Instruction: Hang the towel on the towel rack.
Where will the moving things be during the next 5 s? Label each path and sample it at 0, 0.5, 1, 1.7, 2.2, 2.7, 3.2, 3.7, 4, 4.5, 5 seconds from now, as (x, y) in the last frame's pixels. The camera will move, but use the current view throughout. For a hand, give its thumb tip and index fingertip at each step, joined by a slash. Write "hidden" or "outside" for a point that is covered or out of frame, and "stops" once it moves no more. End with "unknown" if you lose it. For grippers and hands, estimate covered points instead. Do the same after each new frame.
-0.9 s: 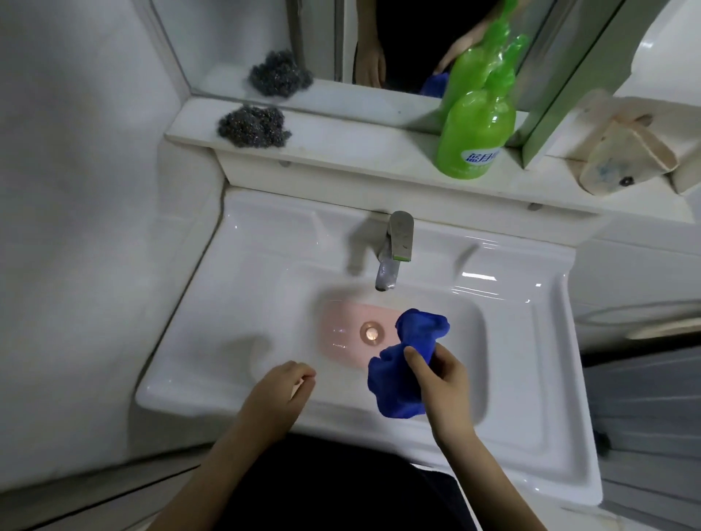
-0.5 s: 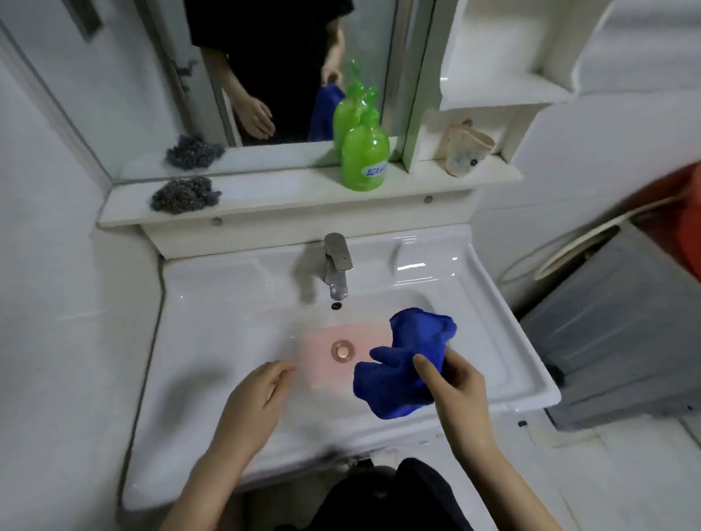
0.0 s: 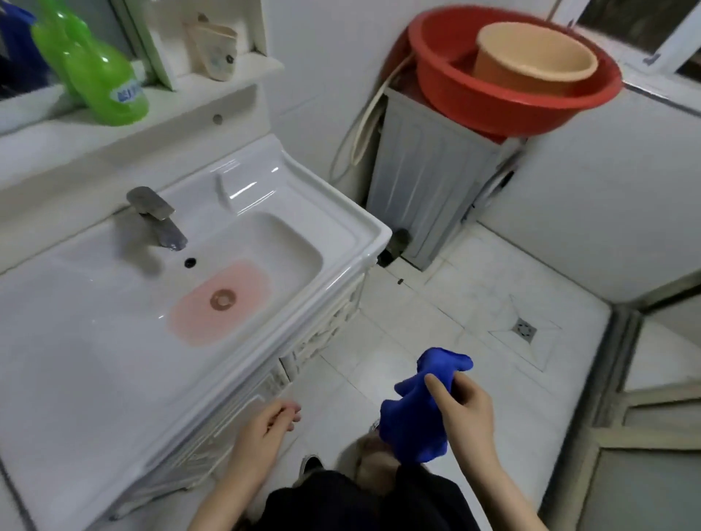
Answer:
blue towel: (422, 407) (604, 458) (609, 380) (540, 177) (467, 131) (421, 112) (399, 46) outside outside outside outside
left hand: (288, 415)/(303, 415) (447, 397)/(463, 403) (420, 355)/(432, 357) (435, 185)/(447, 184) (398, 177)/(407, 174) (368, 156)/(376, 149) (383, 48)/(386, 67) outside outside outside outside
right hand: (431, 384)/(418, 391) (622, 448)/(619, 460) (617, 367)/(615, 376) (544, 163)/(549, 173) (464, 122)/(475, 127) (415, 101)/(422, 106) (405, 12)/(405, 19) outside outside outside outside

